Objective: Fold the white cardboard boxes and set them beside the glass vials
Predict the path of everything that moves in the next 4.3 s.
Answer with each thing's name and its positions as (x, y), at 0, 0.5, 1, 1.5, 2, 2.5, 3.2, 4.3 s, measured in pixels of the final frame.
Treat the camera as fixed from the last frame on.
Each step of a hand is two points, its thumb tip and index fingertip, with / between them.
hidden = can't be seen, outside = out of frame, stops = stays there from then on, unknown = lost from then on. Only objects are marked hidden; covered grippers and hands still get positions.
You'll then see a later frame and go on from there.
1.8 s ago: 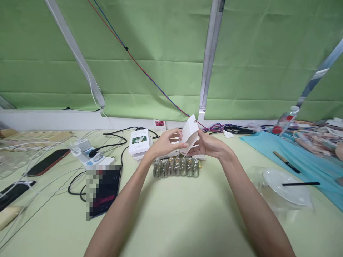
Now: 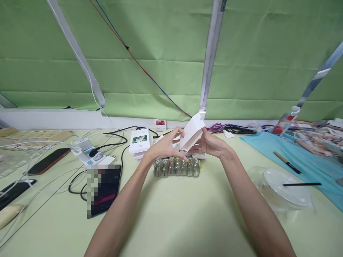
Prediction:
left hand: (187, 160)/(183, 138) (188, 156)/(184, 139) (186, 153)/(183, 139) (185, 151)/(182, 139) (186, 151)/(182, 139) (186, 152)/(181, 143) (186, 150)/(181, 147) (186, 147)/(181, 144)
right hand: (198, 122)/(185, 132) (199, 122)/(186, 133) (199, 123)/(186, 132) (198, 123)/(186, 132) (199, 123)/(186, 132) (199, 122)/(186, 131) (199, 122)/(188, 131) (201, 118)/(196, 120)

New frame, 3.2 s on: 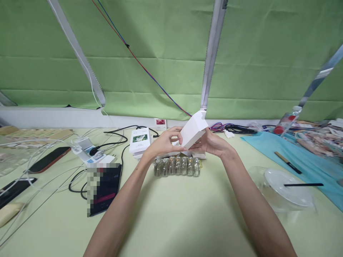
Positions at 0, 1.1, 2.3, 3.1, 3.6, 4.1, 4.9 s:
left hand: (186, 150)/(181, 146) (186, 146)/(181, 144) (188, 146)/(182, 144) (191, 151)/(185, 148) (190, 152)/(184, 148) (190, 152)/(185, 148) (188, 142)/(183, 143)
right hand: (200, 121)/(188, 130) (202, 117)/(197, 120) (191, 131)/(192, 119) (192, 133)/(194, 125) (191, 133)/(195, 126) (191, 132)/(195, 127) (193, 131)/(195, 126)

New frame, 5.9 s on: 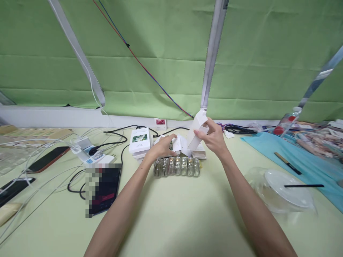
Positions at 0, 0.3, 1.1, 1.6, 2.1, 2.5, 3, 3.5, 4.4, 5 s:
plain white cardboard insert box: (197, 131) (198, 130) (207, 124) (206, 125) (204, 127) (204, 127) (204, 127) (204, 125) (202, 125) (201, 127)
white cardboard box with printed text: (175, 144) (173, 142) (171, 137) (176, 151) (176, 158) (176, 159) (175, 158) (175, 157) (175, 157) (177, 155)
left hand: (176, 154)/(177, 140) (179, 148)/(179, 135) (169, 123)/(176, 125) (178, 128)/(189, 140) (184, 136)/(196, 149) (185, 138)/(197, 152) (185, 137)/(198, 150) (192, 139)/(198, 153) (185, 138)/(198, 150) (187, 133)/(201, 145)
right hand: (194, 131)/(197, 128) (195, 130)/(198, 127) (215, 116)/(213, 114) (216, 116)/(210, 116) (215, 117)/(208, 117) (215, 118)/(208, 117) (213, 120)/(210, 116) (213, 122)/(209, 114) (211, 123)/(206, 117) (206, 124)/(202, 117)

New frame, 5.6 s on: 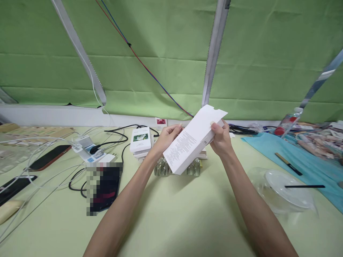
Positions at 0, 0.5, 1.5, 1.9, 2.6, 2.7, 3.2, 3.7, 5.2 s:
plain white cardboard insert box: (206, 124) (205, 123) (202, 123) (199, 123) (196, 125) (195, 124) (194, 125) stops
white cardboard box with printed text: (182, 151) (187, 144) (187, 143) (185, 142) (184, 142) stops
left hand: (185, 124)/(186, 135) (195, 146)/(193, 127) (196, 143)/(193, 128) (195, 143)/(192, 127) (193, 142)/(189, 126) (193, 142)/(188, 126) (193, 142)/(185, 125) stops
right hand: (210, 122)/(208, 118) (202, 123)/(203, 120) (197, 125)/(199, 122) (194, 127)/(195, 123) (190, 130)/(190, 127) (190, 131)/(190, 128) (189, 131)/(189, 130) (189, 132)/(189, 130) (198, 128)/(192, 128)

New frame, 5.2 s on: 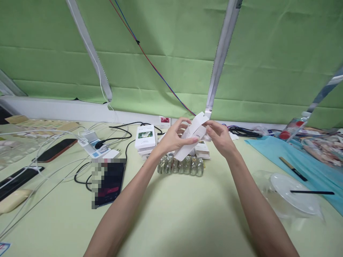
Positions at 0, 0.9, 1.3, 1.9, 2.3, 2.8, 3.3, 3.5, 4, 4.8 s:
right hand: (205, 127)/(199, 127) (204, 129)/(200, 130) (202, 130)/(199, 132) (200, 131)/(198, 134) (200, 133)/(197, 135) (200, 133)/(195, 132) (200, 132)/(202, 130) (200, 132)/(200, 132) (199, 132)/(201, 136) (201, 129)/(203, 136)

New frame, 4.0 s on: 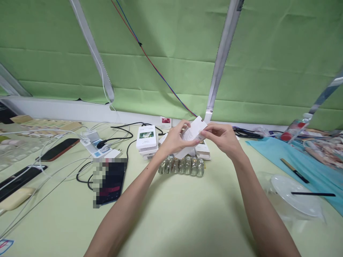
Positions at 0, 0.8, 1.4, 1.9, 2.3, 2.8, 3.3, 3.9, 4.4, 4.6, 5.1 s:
white cardboard box with printed text: (190, 138) (192, 135) (190, 134) (190, 134) (190, 134) (190, 134) (190, 133) (190, 133) (180, 130) (177, 127) (178, 127)
left hand: (200, 142)/(191, 129) (201, 143)/(193, 129) (199, 142)/(191, 128) (198, 141)/(190, 125) (198, 141)/(190, 123) (199, 140)/(190, 123) (199, 140)/(190, 122) (196, 140)/(191, 119) (184, 118)/(174, 106) (179, 112)/(175, 112) (179, 112)/(175, 112)
right hand: (199, 133)/(201, 136) (202, 130)/(204, 136) (198, 133)/(199, 139) (197, 133)/(199, 140) (198, 134)/(200, 140) (198, 133)/(200, 141) (197, 134)/(199, 142) (195, 135)/(197, 140) (194, 131)/(196, 122) (181, 153)/(182, 128) (185, 151)/(178, 132)

